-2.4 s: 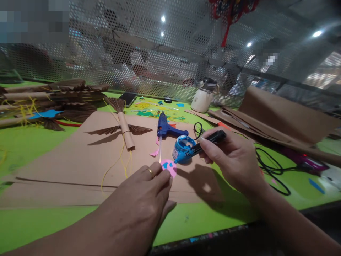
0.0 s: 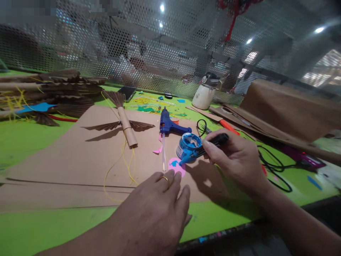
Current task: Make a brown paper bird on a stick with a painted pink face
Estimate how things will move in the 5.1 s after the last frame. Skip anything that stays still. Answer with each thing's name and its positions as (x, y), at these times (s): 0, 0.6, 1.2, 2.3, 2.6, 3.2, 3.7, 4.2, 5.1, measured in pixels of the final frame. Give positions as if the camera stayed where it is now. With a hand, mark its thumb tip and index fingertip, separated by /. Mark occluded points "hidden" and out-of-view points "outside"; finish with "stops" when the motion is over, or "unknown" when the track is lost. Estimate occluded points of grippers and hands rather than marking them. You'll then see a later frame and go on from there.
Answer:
black marker with blue paint on its tip: (203, 149) (208, 155) (208, 154) (209, 156) (210, 156) (208, 155) (210, 157) (209, 155) (202, 132)
left hand: (189, 212)/(188, 193) (189, 210)/(186, 196) (187, 211)/(186, 196) (190, 210)/(185, 196) (189, 210)/(186, 196) (191, 211)/(189, 196) (187, 210)/(186, 196) (188, 208)/(186, 194) (183, 216)/(187, 200)
right hand: (205, 144)/(205, 148) (209, 151)/(212, 153) (211, 150)/(212, 153) (212, 152)/(212, 152) (211, 151)/(213, 153) (211, 152)/(211, 152) (211, 151)/(213, 153) (211, 151)/(212, 152) (199, 130)/(199, 133)

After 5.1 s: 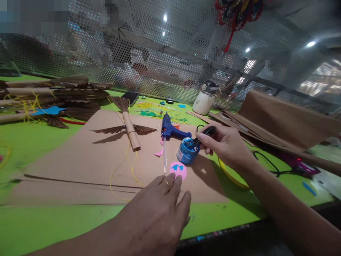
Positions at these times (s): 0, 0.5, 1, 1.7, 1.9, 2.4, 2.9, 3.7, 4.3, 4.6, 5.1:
black marker with blue paint on its tip: (201, 137) (205, 138) (204, 144) (203, 154) (210, 154) (208, 156) (200, 159) stops
right hand: (198, 135)/(199, 138) (205, 135)/(206, 137) unknown

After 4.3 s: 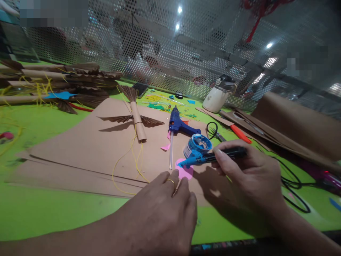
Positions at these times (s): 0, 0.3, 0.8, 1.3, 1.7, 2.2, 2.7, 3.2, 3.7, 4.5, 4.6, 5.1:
black marker with blue paint on its tip: (212, 157) (211, 157) (211, 157) (212, 158) (212, 157) (212, 156) (212, 156) (213, 156) (212, 156) (226, 154) (229, 155) (221, 155)
left hand: (187, 213)/(189, 201) (189, 214)/(189, 200) (188, 214)/(190, 200) (189, 214)/(192, 200) (189, 213)/(192, 198) (189, 214)/(193, 198) (189, 211)/(192, 197) (189, 213)/(196, 195) (189, 214)/(196, 199) (191, 212)/(193, 197) (191, 213)/(194, 197) (188, 211)/(195, 194)
right hand: (216, 152)/(216, 154) (214, 154)/(214, 155) (214, 153)/(214, 154) (215, 154)/(214, 155) (216, 153)/(216, 155) (216, 153)/(216, 154) (215, 154)/(215, 154) (216, 152)/(216, 153) (215, 153)/(216, 154) (228, 149)/(228, 151) (233, 147)/(232, 150) (226, 150)/(226, 152)

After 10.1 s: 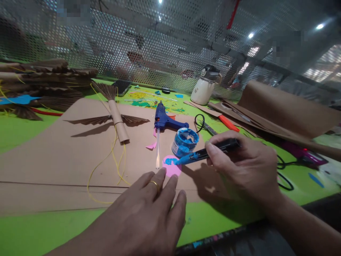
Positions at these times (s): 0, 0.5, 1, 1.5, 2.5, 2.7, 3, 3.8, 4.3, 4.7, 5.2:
black marker with blue paint on its tip: (206, 152) (206, 154) (221, 146) (208, 152) (203, 154) stops
left hand: (175, 217)/(185, 195) (175, 217)/(185, 195) (176, 215)/(185, 195) (178, 218)/(182, 198) (176, 218)/(181, 206) (177, 217)/(183, 202) (179, 216)/(182, 198) (176, 217)/(186, 194) (177, 218)/(188, 196) stops
right hand: (209, 146)/(209, 149) (208, 147)/(208, 149) (222, 140)/(222, 143) (213, 143)/(212, 147) (206, 148)/(206, 149) stops

